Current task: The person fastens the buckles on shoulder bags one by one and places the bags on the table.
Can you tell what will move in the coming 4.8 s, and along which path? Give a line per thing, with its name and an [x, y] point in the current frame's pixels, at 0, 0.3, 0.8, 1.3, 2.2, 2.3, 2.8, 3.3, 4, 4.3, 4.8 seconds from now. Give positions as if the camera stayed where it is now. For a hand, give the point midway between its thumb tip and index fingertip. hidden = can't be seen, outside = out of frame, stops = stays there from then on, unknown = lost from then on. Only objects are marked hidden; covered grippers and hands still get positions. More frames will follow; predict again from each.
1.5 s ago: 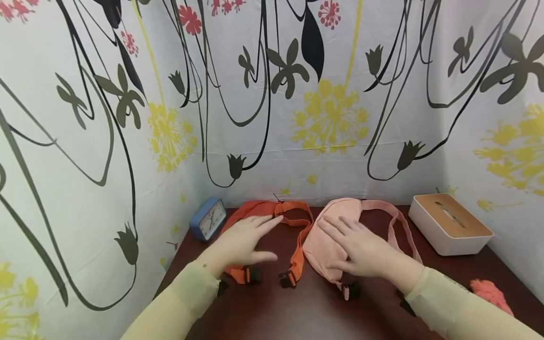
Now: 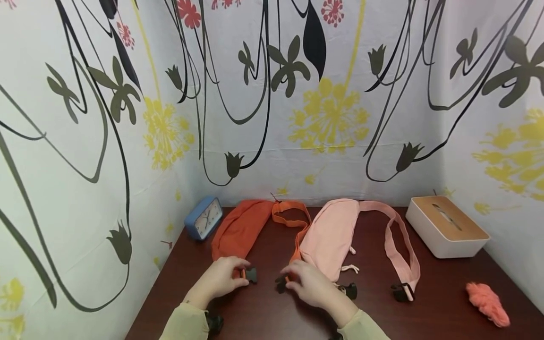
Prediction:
right hand: [287, 279] [287, 280] [282, 275] [276, 267] [273, 265] stops

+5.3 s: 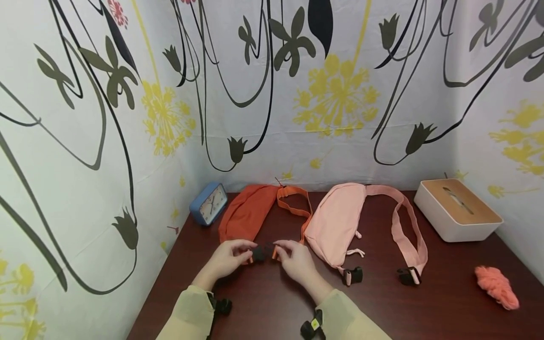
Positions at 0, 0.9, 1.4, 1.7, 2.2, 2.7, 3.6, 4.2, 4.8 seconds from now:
right hand: [279, 246] [275, 248] [275, 249] [274, 250] [272, 249] [271, 250] [268, 250] [267, 251] [269, 245]

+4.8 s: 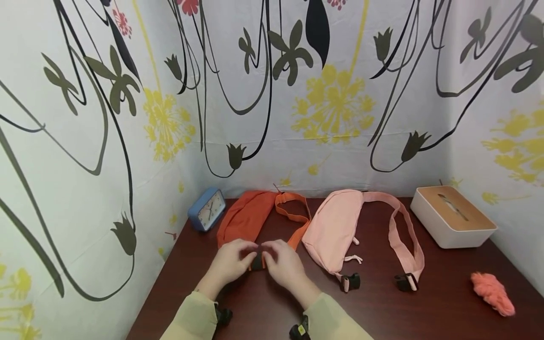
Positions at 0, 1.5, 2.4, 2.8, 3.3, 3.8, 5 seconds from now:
left hand: [262, 252] [355, 267] [356, 282] [355, 284] [354, 282] [353, 274] [351, 270]
right hand: [267, 250] [414, 253] [409, 281] [402, 275] [392, 268] [382, 261] [374, 265]

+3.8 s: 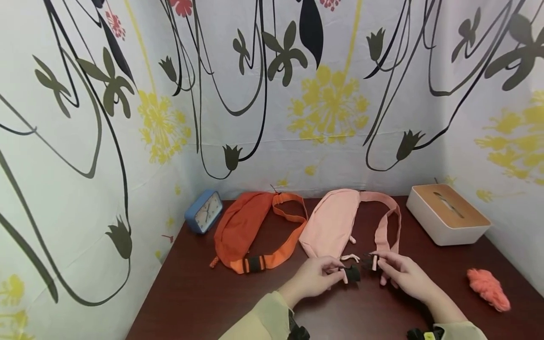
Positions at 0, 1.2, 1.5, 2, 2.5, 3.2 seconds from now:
right hand: [379, 259] [371, 263] [369, 265] [368, 267] [363, 270] [362, 272]

